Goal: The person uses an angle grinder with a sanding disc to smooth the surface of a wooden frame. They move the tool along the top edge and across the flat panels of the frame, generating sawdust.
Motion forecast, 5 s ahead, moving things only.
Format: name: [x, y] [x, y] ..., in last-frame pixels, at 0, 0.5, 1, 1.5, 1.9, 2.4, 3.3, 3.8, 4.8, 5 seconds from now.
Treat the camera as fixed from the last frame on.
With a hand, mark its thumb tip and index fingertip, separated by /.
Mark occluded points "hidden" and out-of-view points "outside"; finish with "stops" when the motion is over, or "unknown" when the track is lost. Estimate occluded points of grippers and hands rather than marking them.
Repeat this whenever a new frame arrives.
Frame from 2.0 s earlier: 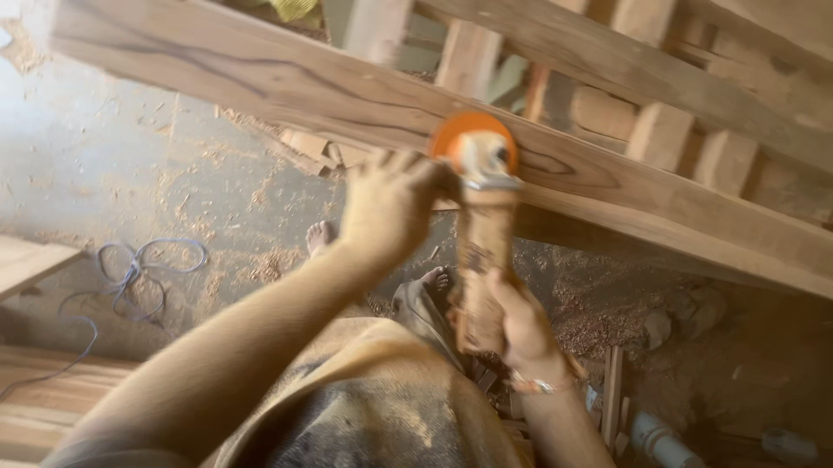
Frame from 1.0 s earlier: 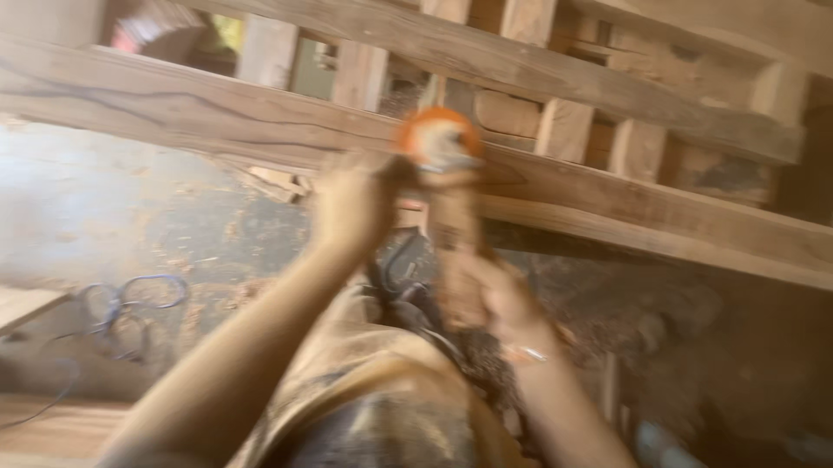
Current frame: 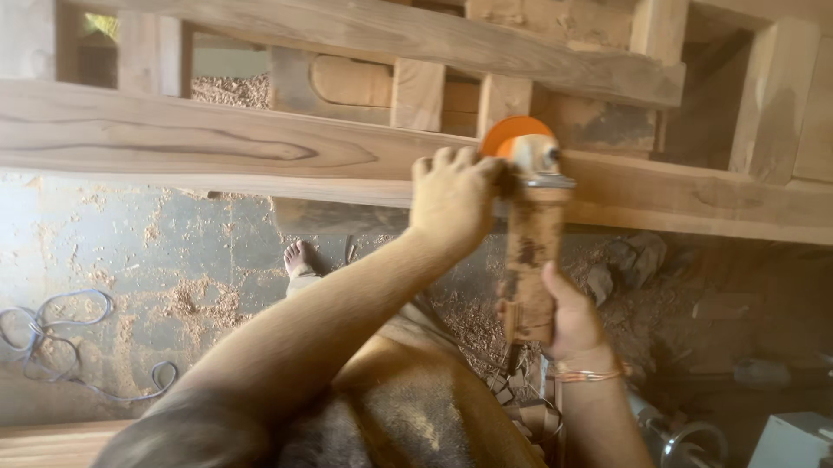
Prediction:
angle grinder with orange sanding disc: [535, 224] [626, 249] [392, 231] [362, 235] [592, 273] [739, 274] [486, 147] [425, 53] [493, 75] [479, 157]
left hand: [481, 187]/[493, 165] [590, 213]/[593, 188] [342, 204]/[348, 204] [305, 215]/[306, 219] [529, 252]/[543, 228] [706, 248]/[708, 222] [442, 185]/[435, 139] [455, 98]/[440, 63] [429, 74]/[427, 60] [424, 167]/[412, 150]
right hand: [545, 264]/[515, 264] [641, 285]/[599, 282] [414, 277]/[389, 277] [385, 275]/[363, 271] [609, 312]/[571, 314] [746, 301]/[697, 301] [420, 222]/[409, 238] [444, 217]/[437, 232] [522, 100]/[497, 121] [524, 178]/[502, 201]

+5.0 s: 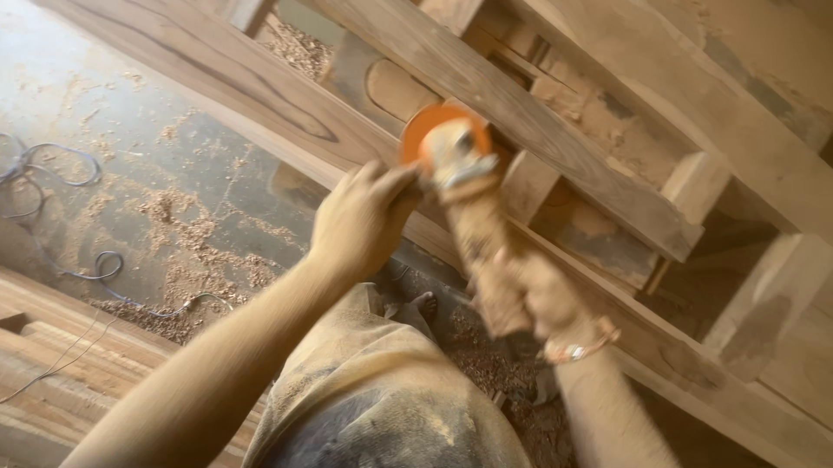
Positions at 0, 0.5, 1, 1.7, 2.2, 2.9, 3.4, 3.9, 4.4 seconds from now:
angle grinder with orange sanding disc: [471, 214] [550, 263] [598, 215] [565, 339] [541, 184] [478, 127] [677, 280] [609, 222] [596, 214]
left hand: [415, 199]/[413, 177] [494, 234]/[504, 222] [552, 178]/[551, 179] [521, 308]/[525, 289] [506, 139]/[511, 115] [434, 74]/[438, 75] [659, 231]/[673, 215] [573, 167]/[592, 168] [572, 157]/[575, 161]
right hand: [503, 256]/[476, 266] [571, 305]/[537, 306] [611, 250]/[574, 250] [569, 390]/[544, 365] [544, 228]/[510, 221] [483, 176]/[453, 171] [669, 324]/[623, 310] [605, 268]/[563, 261] [597, 262]/[555, 251]

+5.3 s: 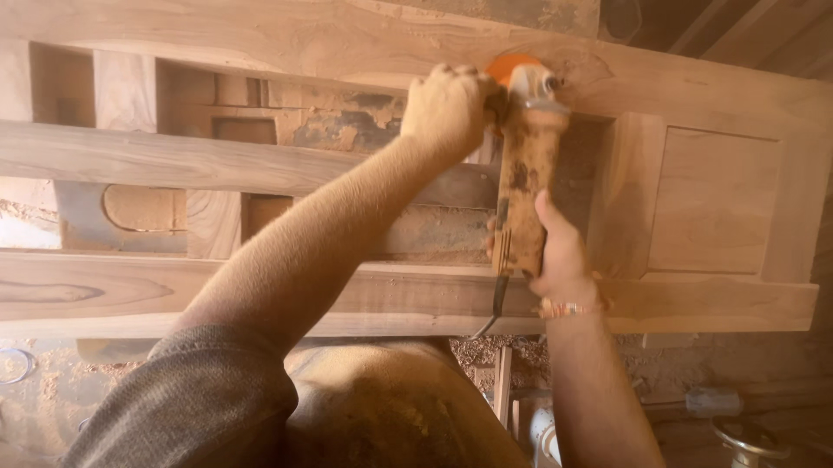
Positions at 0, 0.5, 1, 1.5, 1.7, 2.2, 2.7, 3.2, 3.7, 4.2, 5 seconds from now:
angle grinder with orange sanding disc: [531, 156] [513, 195] [503, 252] [535, 142] [523, 172] [493, 211] [417, 112] [217, 84] [528, 142] [606, 144] [131, 67]
left hand: [484, 110]/[493, 101] [458, 155]/[463, 146] [445, 222]/[465, 197] [490, 109]/[493, 88] [478, 139]/[476, 124] [436, 181]/[446, 153] [368, 83]/[373, 54] [142, 61]/[148, 38] [478, 106]/[487, 90] [572, 113]/[574, 83] [43, 31]/[59, 28]
right hand: [543, 188]/[504, 194] [527, 238]/[487, 243] [520, 296]/[481, 298] [555, 179]/[516, 188] [539, 212]/[501, 216] [513, 252]/[479, 252] [432, 142]/[399, 154] [233, 110]/[224, 142] [536, 173]/[505, 178] [623, 173]/[575, 180] [131, 107]/[139, 114]

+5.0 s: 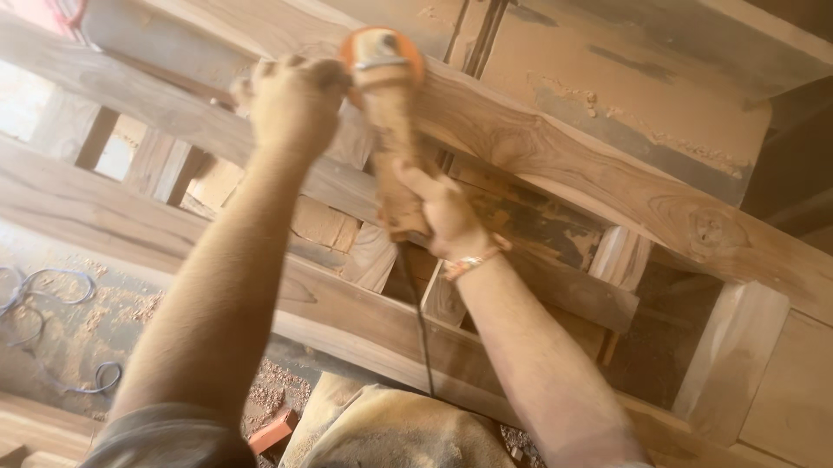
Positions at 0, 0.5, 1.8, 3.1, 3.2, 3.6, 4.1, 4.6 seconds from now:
angle grinder with orange sanding disc: [392, 127] [427, 150] [749, 292] [773, 279] [823, 302] outside outside outside
left hand: [341, 83]/[346, 82] [387, 103]/[389, 116] [690, 248]/[705, 223] [722, 235]/[724, 228] [768, 260]/[779, 248] outside outside outside/[829, 309]
right hand: [397, 165]/[380, 163] [445, 194]/[423, 199] [767, 333]/[712, 319] [813, 321]/[755, 311] outside/[792, 339] outside outside outside

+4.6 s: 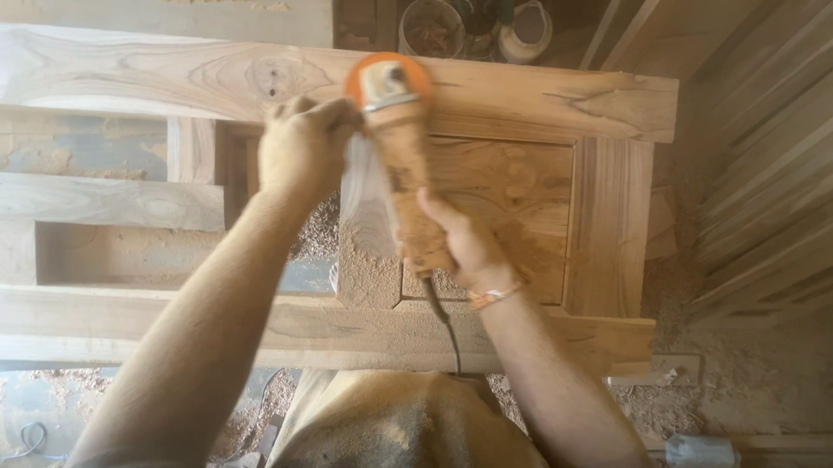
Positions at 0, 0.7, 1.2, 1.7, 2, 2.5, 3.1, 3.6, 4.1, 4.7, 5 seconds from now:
angle grinder with orange sanding disc: [404, 156] [432, 167] [388, 203] [363, 345] [342, 422] [378, 425] [572, 431] [631, 423] [522, 447] [262, 427] [272, 434]
left hand: [355, 121]/[361, 125] [380, 140]/[378, 128] [327, 188]/[332, 176] [311, 319]/[316, 308] [289, 391]/[300, 366] [329, 395]/[334, 370] [545, 380]/[546, 363] [604, 366]/[606, 350] [478, 412]/[494, 385] [198, 416]/[203, 397] [211, 418]/[220, 409]
right hand: [424, 192]/[402, 218] [462, 194]/[436, 204] [416, 232]/[394, 245] [388, 389]/[371, 383] outside/[339, 458] [391, 465]/[376, 446] [574, 464]/[540, 448] [642, 462]/[598, 441] outside/[504, 462] outside/[267, 440] outside/[273, 467]

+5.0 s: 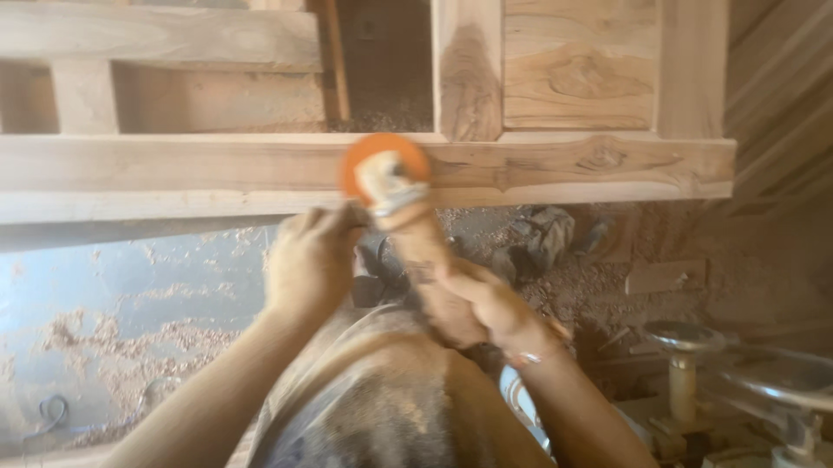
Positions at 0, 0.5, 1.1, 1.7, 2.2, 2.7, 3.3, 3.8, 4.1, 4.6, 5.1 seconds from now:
angle grinder with orange sanding disc: [418, 241] [552, 230] [286, 224] [451, 241] [566, 255] [461, 233] [575, 204] [538, 219] [306, 229] [165, 236] [492, 240]
left hand: [356, 227]/[359, 225] [483, 225]/[493, 174] [228, 229]/[229, 226] [392, 244]/[387, 214] [505, 252]/[504, 217] [399, 224]/[400, 210] [519, 190]/[524, 172] [484, 205]/[483, 177] [229, 229]/[235, 196] [88, 233]/[108, 229] [433, 237]/[433, 201]
right hand: [443, 270]/[418, 278] [575, 261]/[538, 272] [316, 246]/[313, 271] [481, 267]/[453, 285] [595, 283]/[555, 296] [491, 262]/[464, 269] [608, 232]/[564, 245] [564, 249]/[524, 259] [337, 258]/[318, 282] [190, 269]/[190, 273] [528, 270]/[489, 278]

